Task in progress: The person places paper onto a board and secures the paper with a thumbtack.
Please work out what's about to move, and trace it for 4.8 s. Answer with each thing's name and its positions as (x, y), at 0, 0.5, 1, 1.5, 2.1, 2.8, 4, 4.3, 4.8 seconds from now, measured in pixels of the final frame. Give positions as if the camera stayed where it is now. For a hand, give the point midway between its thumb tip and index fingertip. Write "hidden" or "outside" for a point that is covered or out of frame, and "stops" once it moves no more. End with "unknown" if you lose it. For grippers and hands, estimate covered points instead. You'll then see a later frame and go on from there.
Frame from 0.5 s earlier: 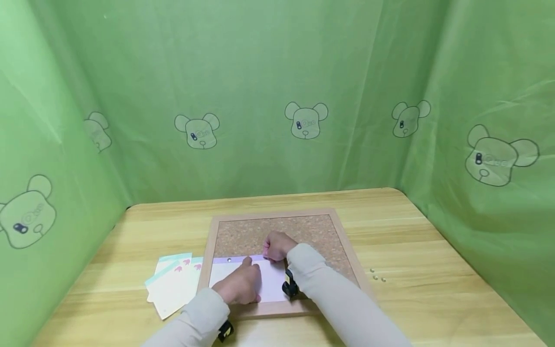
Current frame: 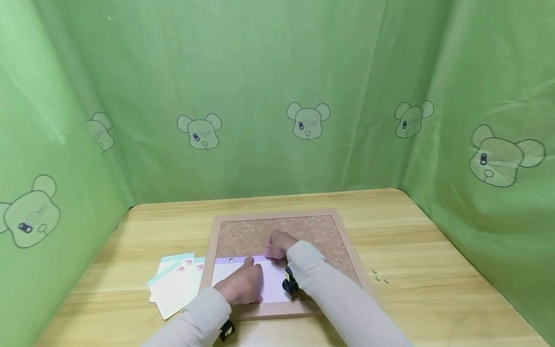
left hand: (273, 288) (273, 287) (274, 286) (274, 286) (274, 284) (274, 286) (258, 286) (251, 282) (233, 269)
right hand: (283, 254) (286, 253) (287, 252) (286, 252) (284, 254) (286, 255) (305, 268) (310, 271) (322, 270)

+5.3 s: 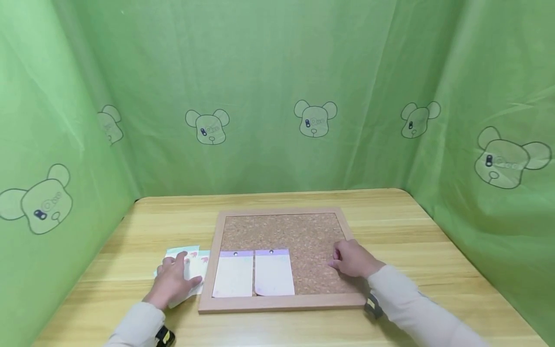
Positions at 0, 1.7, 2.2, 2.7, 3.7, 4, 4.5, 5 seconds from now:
white note paper with teal header: (180, 280) hidden hidden hidden (188, 261) (186, 247) (200, 238) (221, 241)
right hand: (345, 260) (392, 271) (395, 275) (396, 273) (405, 272) (406, 271) (401, 266) (391, 259)

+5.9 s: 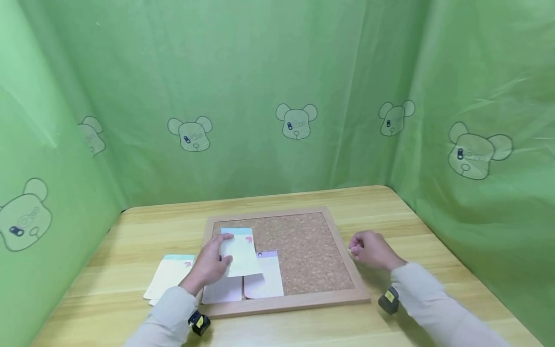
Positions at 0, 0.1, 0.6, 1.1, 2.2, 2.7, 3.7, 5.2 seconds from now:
white note paper with teal header: (240, 252) (243, 252) (258, 254) (270, 256) (299, 265) (306, 269) (305, 271) (302, 273)
small metal thumbtack: (350, 250) (349, 249) (343, 247) (336, 245) (323, 242) (316, 244) (299, 247) hidden
left hand: (247, 245) (250, 246) (263, 246) (276, 249) (302, 257) (310, 266) (308, 275) (309, 274)
right hand: (364, 250) (363, 250) (356, 249) (349, 247) (336, 243) (331, 245) (313, 247) (312, 246)

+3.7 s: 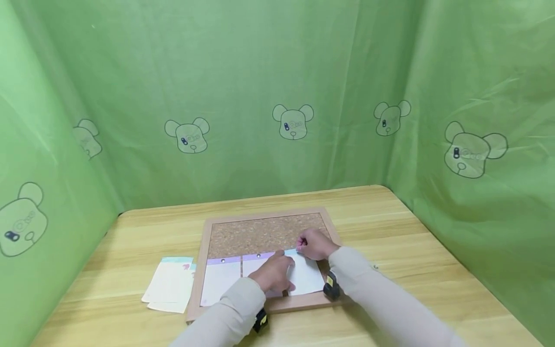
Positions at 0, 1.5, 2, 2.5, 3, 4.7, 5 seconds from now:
left hand: (307, 275) (308, 275) (308, 275) (307, 275) (306, 276) (176, 274) (172, 274)
right hand: (312, 247) (311, 246) (311, 249) (312, 251) (315, 248) (370, 251) (372, 260)

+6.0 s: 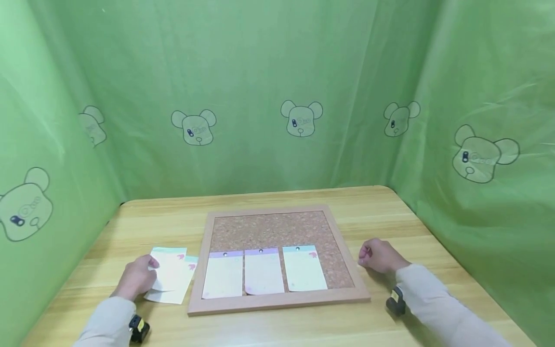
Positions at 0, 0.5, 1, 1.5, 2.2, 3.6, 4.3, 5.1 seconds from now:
white note paper with teal header: (169, 256) (169, 241) (178, 234) (186, 234) (203, 230) (229, 230) stops
small metal thumbtack: hidden hidden hidden (352, 245) (340, 242) (328, 242) (309, 240) (295, 241)
right hand: (373, 261) (373, 256) (371, 255) (365, 247) (353, 243) (340, 243) (322, 241) (309, 242)

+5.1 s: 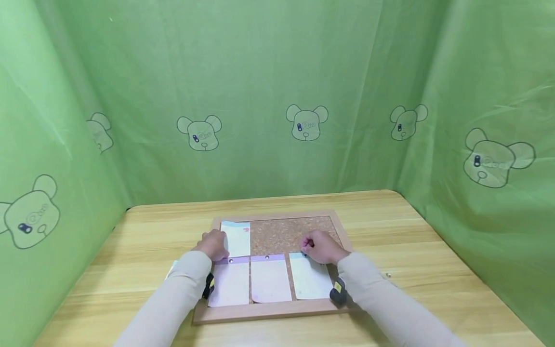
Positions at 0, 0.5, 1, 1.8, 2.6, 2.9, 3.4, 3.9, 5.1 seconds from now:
small metal thumbtack: (302, 247) (295, 246) (282, 241) (260, 234) (238, 222) (236, 222) (235, 223) hidden hidden
right hand: (316, 248) (309, 247) (295, 243) (274, 237) (253, 224) stops

